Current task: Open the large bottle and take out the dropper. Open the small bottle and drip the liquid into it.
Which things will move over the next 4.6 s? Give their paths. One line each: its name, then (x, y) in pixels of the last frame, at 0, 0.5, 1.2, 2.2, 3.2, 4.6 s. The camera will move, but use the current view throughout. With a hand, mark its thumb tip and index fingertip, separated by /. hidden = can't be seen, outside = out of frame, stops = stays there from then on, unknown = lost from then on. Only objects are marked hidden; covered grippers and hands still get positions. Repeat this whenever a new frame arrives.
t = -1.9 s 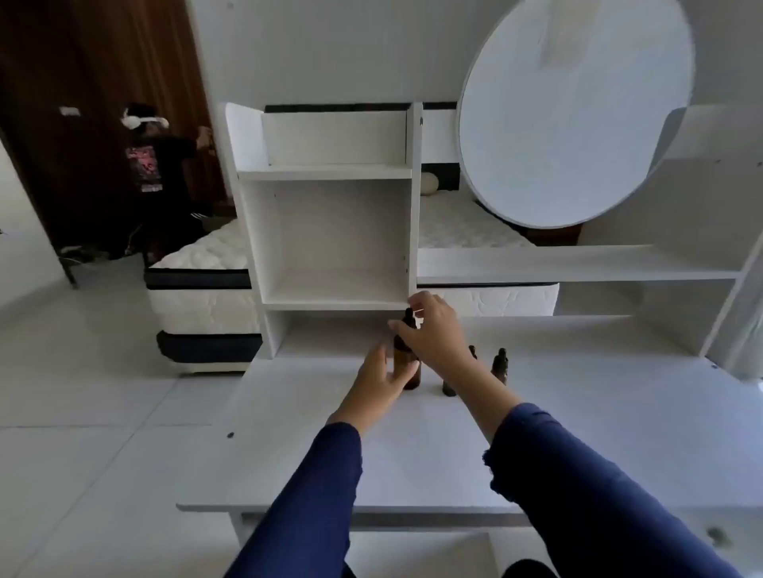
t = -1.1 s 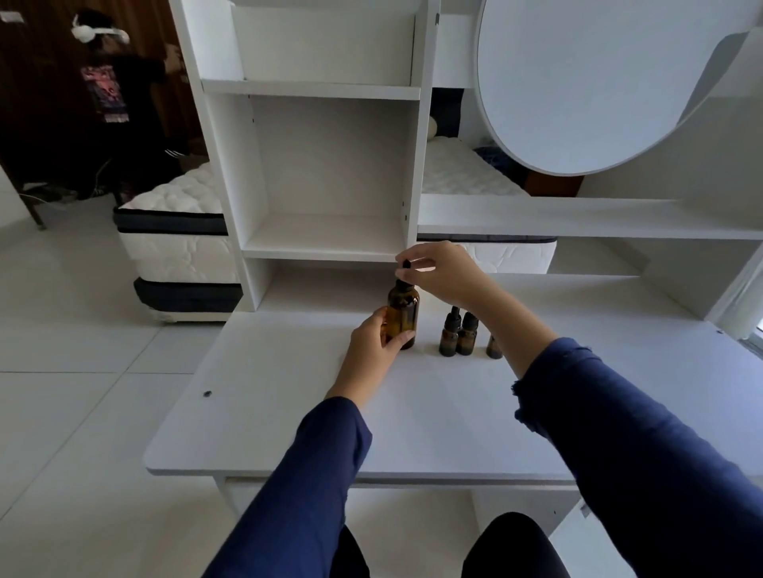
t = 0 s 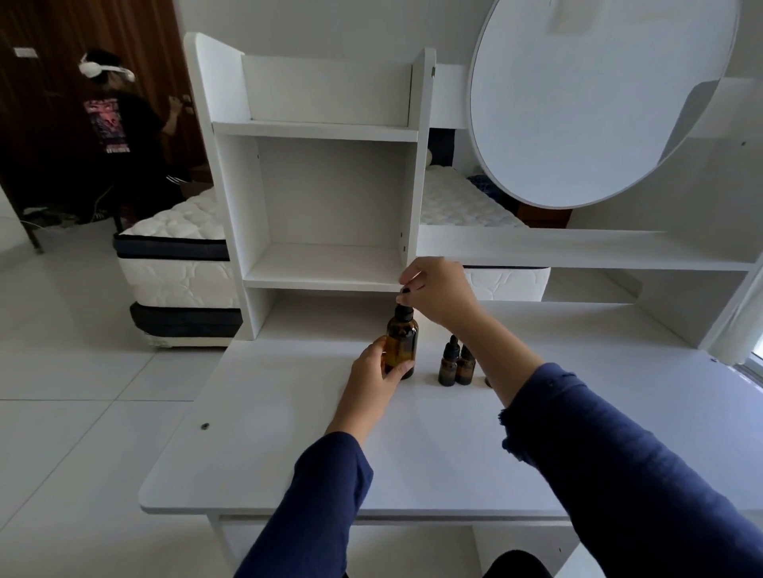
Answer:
large black dropper cap with glass pipette: (404, 305) (424, 253) (404, 303) stops
small amber glass bottle: (447, 372) (447, 372) (447, 372) (447, 372) (445, 379) (411, 410)
small black dropper cap: (452, 349) (452, 349) (452, 349) (452, 349) (445, 357) (413, 393)
left hand: (410, 359)/(394, 340) (411, 359)/(397, 340) (411, 358)/(396, 340) (410, 358)/(398, 342) (407, 383)/(380, 352) (417, 430)/(417, 407)
right hand: (405, 296)/(403, 284) (437, 239)/(421, 230) (412, 293)/(396, 287) (449, 337)/(438, 327) (456, 355)/(439, 352) (409, 407)/(401, 391)

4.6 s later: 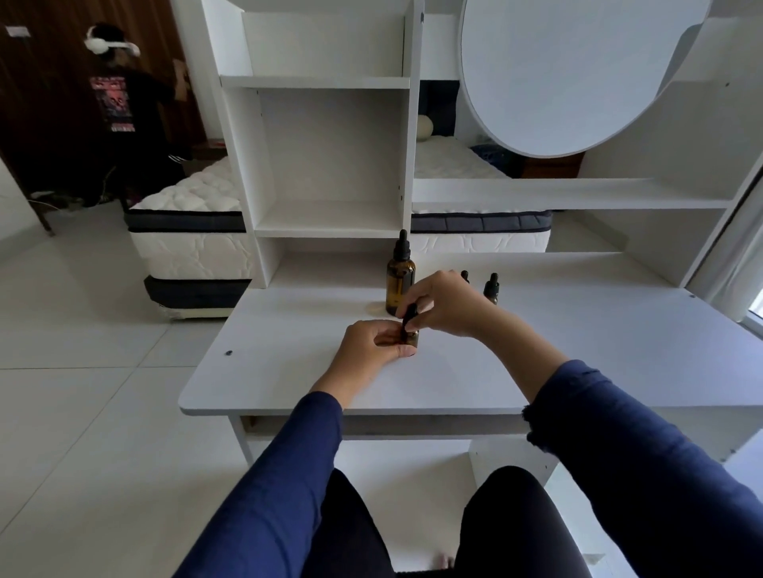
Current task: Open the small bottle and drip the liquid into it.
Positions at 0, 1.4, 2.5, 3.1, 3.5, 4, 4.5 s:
large black dropper cap with glass pipette: (402, 247) (402, 247) (402, 247) (402, 247) (402, 249) (403, 248) (409, 197)
small black dropper cap: (410, 317) (451, 292) (453, 344) (452, 353) stops
right hand: (407, 330)/(399, 317) (459, 289)/(465, 289) (452, 349)/(456, 335) (405, 232)/(411, 224) (398, 231)/(401, 231) (400, 232)/(403, 231) (414, 179)/(411, 174)

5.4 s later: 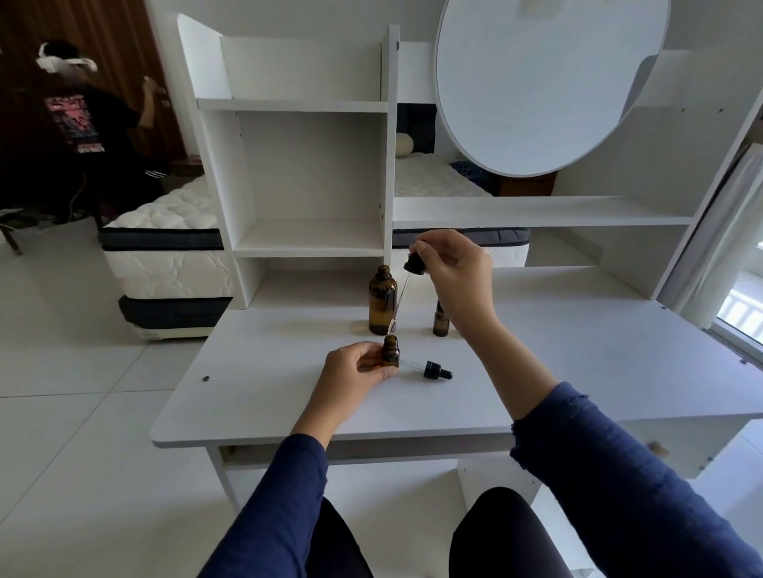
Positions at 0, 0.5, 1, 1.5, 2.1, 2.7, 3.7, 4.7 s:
large black dropper cap with glass pipette: (415, 262) (413, 271) (414, 217) (394, 213) (381, 267) (381, 268) (423, 242) (407, 273)
right hand: (422, 246)/(415, 244) (415, 256)/(413, 256) (422, 199)/(421, 198) (399, 197)/(396, 194) (381, 250)/(379, 247) (382, 251)/(382, 249) (431, 224)/(426, 221) (411, 257)/(404, 257)

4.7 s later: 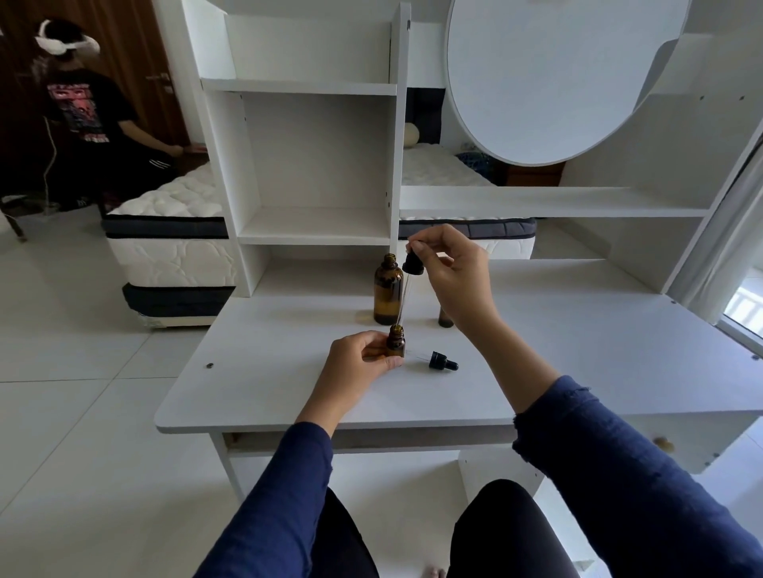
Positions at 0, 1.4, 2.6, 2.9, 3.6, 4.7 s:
large black dropper cap with glass pipette: (414, 261) (388, 256) (393, 212) (418, 184) (416, 255) (413, 198)
right hand: (418, 245)/(411, 245) (390, 240)/(387, 236) (401, 195)/(395, 190) (428, 166)/(421, 162) (422, 237)/(415, 233) (424, 184)/(422, 177)

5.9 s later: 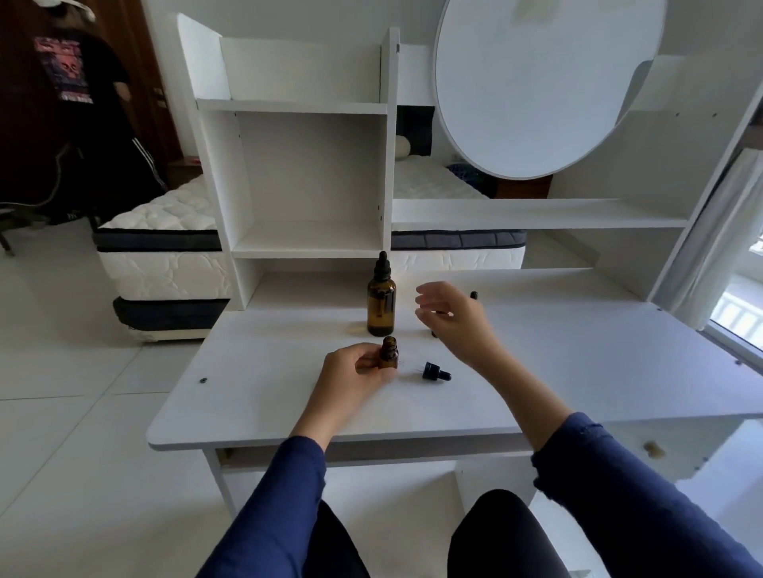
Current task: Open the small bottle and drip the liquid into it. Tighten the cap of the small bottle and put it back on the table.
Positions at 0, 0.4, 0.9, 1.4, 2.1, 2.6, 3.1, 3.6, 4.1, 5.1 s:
small amber glass bottle: (389, 354) (391, 355) (391, 355) (392, 359) (390, 362) (390, 361) (390, 361) (419, 360) (495, 337) (494, 330)
small black dropper cap: (435, 373) (438, 372) (434, 318) (402, 323) (390, 342) (390, 341) (393, 338) (423, 334) (501, 315) (500, 309)
left hand: (397, 372)/(395, 352) (399, 374)/(393, 354) (398, 369)/(394, 353) (398, 373)/(394, 356) (398, 372)/(396, 358) (397, 372)/(396, 359) (397, 371)/(396, 357) (394, 364)/(388, 339) stops
right hand: (419, 308)/(418, 292) (423, 376)/(424, 349) (418, 323)/(420, 312) (395, 337)/(391, 323) (389, 340)/(380, 327) (392, 343)/(381, 327) (388, 343)/(384, 325) (417, 340)/(416, 319) (496, 326)/(502, 309) (473, 308)/(460, 291)

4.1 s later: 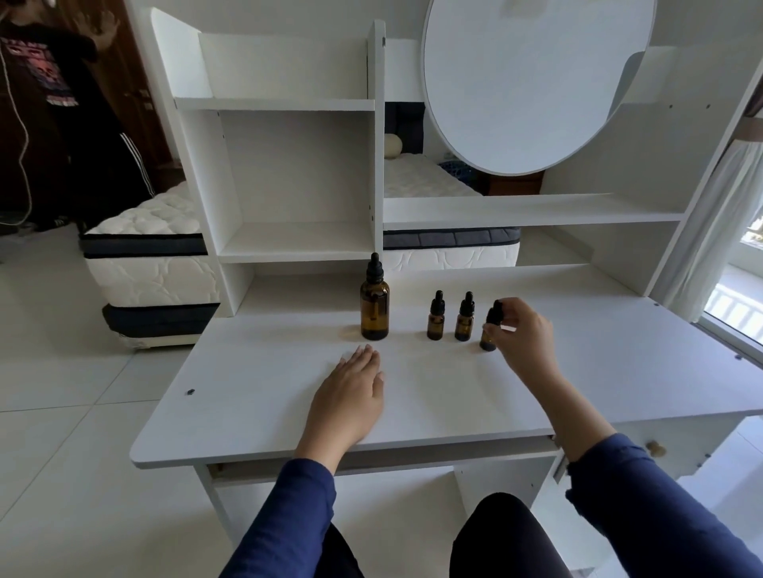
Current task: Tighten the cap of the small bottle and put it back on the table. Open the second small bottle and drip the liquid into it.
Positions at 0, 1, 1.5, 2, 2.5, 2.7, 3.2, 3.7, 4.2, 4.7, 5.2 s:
small amber glass bottle: (463, 328) (460, 330) (417, 360) (381, 368) (380, 369) (379, 369) (381, 369) (382, 364) stops
small black dropper cap: (467, 304) (464, 303) (419, 332) (382, 345) (380, 346) (379, 345) (381, 348) (387, 322) (426, 343) (418, 355) (413, 355)
left hand: (380, 366)/(378, 340) (382, 366)/(379, 340) (396, 381)/(384, 343) (392, 380)/(387, 360) (390, 380)/(388, 363) (389, 382)/(389, 363) (390, 380)/(389, 363) (391, 381)/(388, 361) stops
right hand: (489, 325)/(496, 308) (466, 307)/(452, 290) (408, 334)/(412, 319) (372, 349)/(376, 337) (370, 352)/(373, 341) (371, 354)/(371, 342) (378, 341)/(377, 327) (389, 313)/(386, 306) (434, 343)/(438, 342) (425, 365)/(426, 359) (418, 352)/(427, 342)

